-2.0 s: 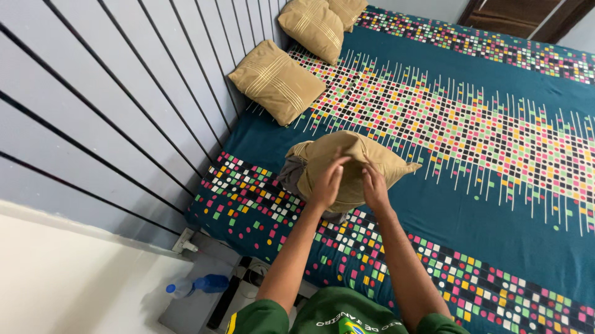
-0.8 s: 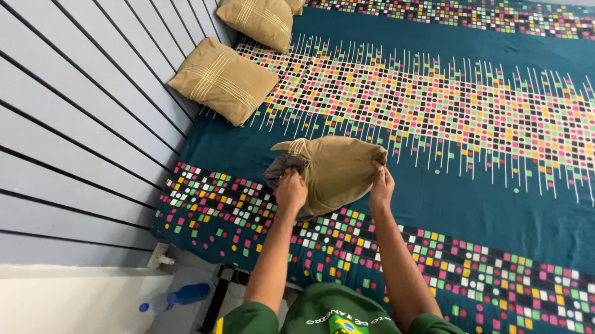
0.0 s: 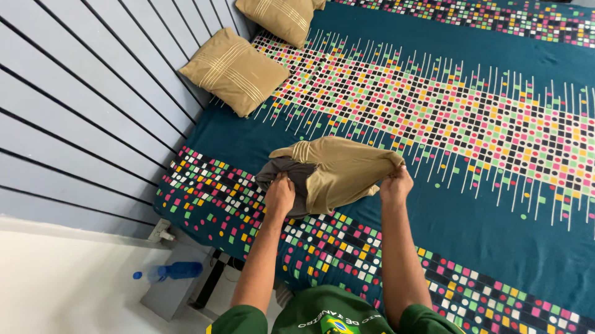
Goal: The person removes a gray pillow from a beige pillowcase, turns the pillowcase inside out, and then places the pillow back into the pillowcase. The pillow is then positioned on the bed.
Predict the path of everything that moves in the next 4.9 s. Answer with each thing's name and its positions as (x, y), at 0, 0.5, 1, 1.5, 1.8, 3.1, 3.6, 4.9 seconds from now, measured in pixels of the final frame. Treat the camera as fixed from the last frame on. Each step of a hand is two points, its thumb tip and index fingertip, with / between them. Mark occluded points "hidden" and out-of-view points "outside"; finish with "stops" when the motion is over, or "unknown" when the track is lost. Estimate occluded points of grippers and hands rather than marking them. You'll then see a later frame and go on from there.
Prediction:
gray pillow: (292, 176) (294, 176) (298, 177) (299, 178) (298, 179) (297, 168) (318, 162) (322, 165)
beige pillowcase: (342, 172) (346, 168) (350, 167) (351, 161) (352, 164) (364, 161) (381, 176) (389, 183)
left hand: (288, 179)/(286, 174) (290, 174)/(286, 165) (288, 172)/(290, 162) (288, 173)/(295, 166) (288, 175)/(295, 168) (281, 170)/(286, 162) (308, 147)/(311, 133) (289, 153)/(291, 150)
right hand: (405, 163)/(397, 155) (401, 164)/(392, 158) (391, 166)/(385, 159) (332, 173)/(326, 167) (315, 177)/(316, 169) (327, 158)/(332, 138) (345, 167)/(359, 149) (371, 172)/(385, 153)

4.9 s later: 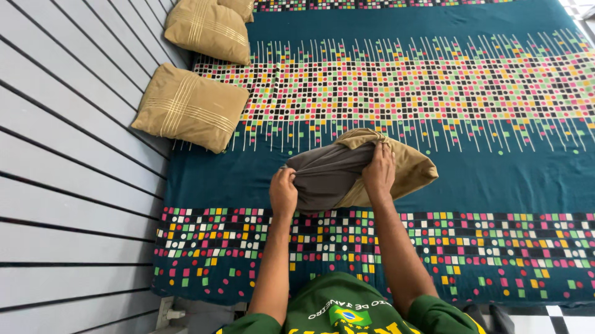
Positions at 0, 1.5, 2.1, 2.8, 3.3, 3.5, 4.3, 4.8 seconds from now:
gray pillow: (329, 173) (338, 175) (319, 172) (290, 174) (283, 172) (283, 174) (276, 183) (276, 192)
beige pillowcase: (395, 167) (402, 172) (378, 177) (373, 173) (360, 144) (355, 140) (360, 165) (358, 170)
left hand: (292, 174)/(293, 171) (317, 171)/(314, 170) (278, 179)/(276, 180) (239, 195)/(238, 196) (242, 203)/(239, 204) (247, 209)/(243, 208) (272, 159)/(262, 144) (265, 172)/(255, 161)
right hand: (374, 163)/(380, 141) (385, 165)/(382, 146) (383, 168)/(383, 152) (395, 187)/(398, 171) (346, 169)/(347, 156) (329, 164)/(329, 147) (305, 184)/(297, 170) (335, 176)/(330, 163)

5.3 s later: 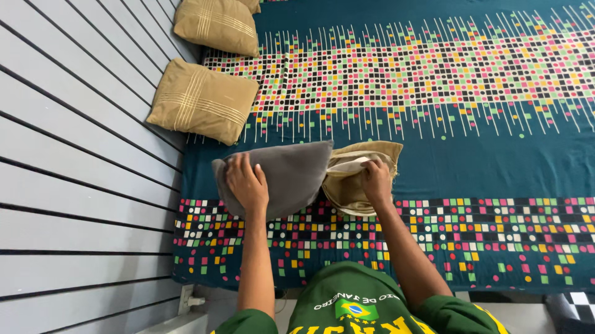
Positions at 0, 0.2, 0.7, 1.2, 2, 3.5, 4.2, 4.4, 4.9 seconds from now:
gray pillow: (277, 179) (269, 177) (265, 159) (265, 150) stops
beige pillowcase: (360, 176) (360, 174) (359, 173) (363, 171) (360, 189) (346, 170) (349, 170) (355, 165) (363, 161)
left hand: (257, 165)/(246, 155) (255, 173)/(254, 163) (279, 180)/(269, 158) (318, 198)/(315, 188) (339, 169)/(335, 156) (327, 146)/(331, 154) (311, 150)/(311, 152) (319, 155)/(313, 151) (324, 168)/(318, 157)
right hand: (365, 171)/(363, 165) (351, 191)/(348, 185) (342, 205)/(346, 196) (356, 184)/(362, 187) (394, 163)/(377, 161) (364, 180)/(368, 178) (395, 154)/(395, 152) (407, 142)/(409, 140) (426, 131)/(428, 128)

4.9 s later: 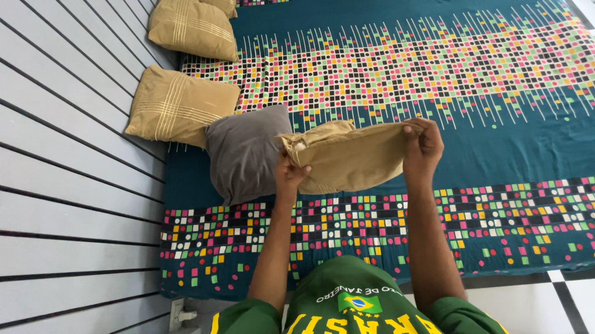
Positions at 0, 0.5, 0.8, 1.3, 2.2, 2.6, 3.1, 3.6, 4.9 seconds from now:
beige pillowcase: (349, 158) (379, 166) (396, 176) (376, 170) (357, 164) (338, 148) (375, 182) (388, 206) (372, 218)
left hand: (310, 167)/(304, 156) (315, 164)/(303, 145) (336, 175)/(332, 166) (300, 153)/(306, 155) (288, 143)/(286, 141) (275, 154)/(271, 154) (398, 246)/(409, 233) (358, 211)/(359, 209) (354, 163)/(350, 158)
right hand: (407, 126)/(409, 123) (426, 122)/(428, 117) (447, 122)/(451, 119) (466, 138)/(473, 134) (447, 126)/(447, 122) (419, 97)/(418, 93) (445, 114)/(446, 107) (460, 174)/(458, 169) (421, 182)/(424, 182)

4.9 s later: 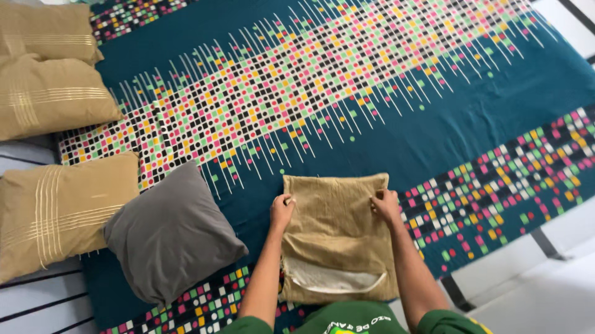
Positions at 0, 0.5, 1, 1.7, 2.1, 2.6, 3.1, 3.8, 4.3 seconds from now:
gray pillow: (173, 236) (173, 236) (173, 236) (173, 236) (173, 236) (173, 236) (173, 236) (177, 228) (211, 237)
beige pillowcase: (337, 238) (307, 191) (305, 186) (307, 186) (304, 189) (298, 185) stops
left hand: (295, 198)/(290, 192) (255, 169)/(245, 162) (271, 213)/(258, 197) (285, 255)/(271, 236) (264, 270)/(254, 254) (198, 286)/(180, 271) (143, 279)/(114, 269) (119, 245)/(97, 237) (152, 252)/(148, 239)
right hand: (367, 194)/(371, 191) (335, 147)/(341, 132) (342, 202)/(339, 185) (354, 221)/(353, 210) (333, 245)/(331, 234) (261, 243)/(260, 226) (221, 232)/(225, 213) (191, 202)/(189, 174) (217, 202)/(222, 186)

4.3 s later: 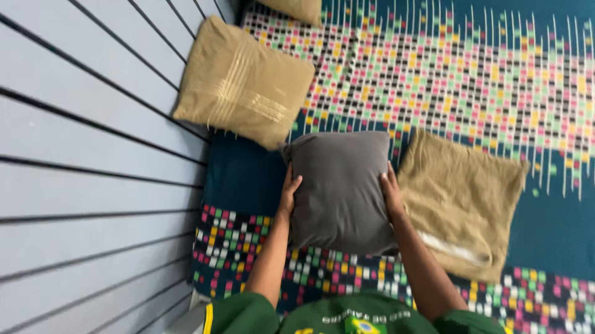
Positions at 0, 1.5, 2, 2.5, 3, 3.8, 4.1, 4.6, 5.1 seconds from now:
gray pillow: (339, 192) (440, 302) (421, 295) (421, 291) (421, 287) (422, 300) (418, 311) (405, 309) (405, 302)
beige pillowcase: (457, 202) (457, 202) (457, 202) (457, 202) (457, 202) (457, 202) (457, 202) (457, 202) (445, 207)
left hand: (300, 175)/(293, 159) (439, 285)/(430, 258) (432, 277)/(404, 247) (441, 269)/(411, 238) (427, 259)/(409, 225) (432, 271)/(416, 237) (420, 272)/(414, 252) (409, 253)/(408, 249) (405, 246)/(397, 236)
right hand: (383, 173)/(388, 159) (528, 315)/(493, 290) (479, 294)/(471, 287) (468, 274)/(492, 265) (466, 268)/(489, 254) (475, 284)/(473, 262) (480, 287)/(456, 272) (455, 265)/(443, 262) (452, 260)/(452, 247)

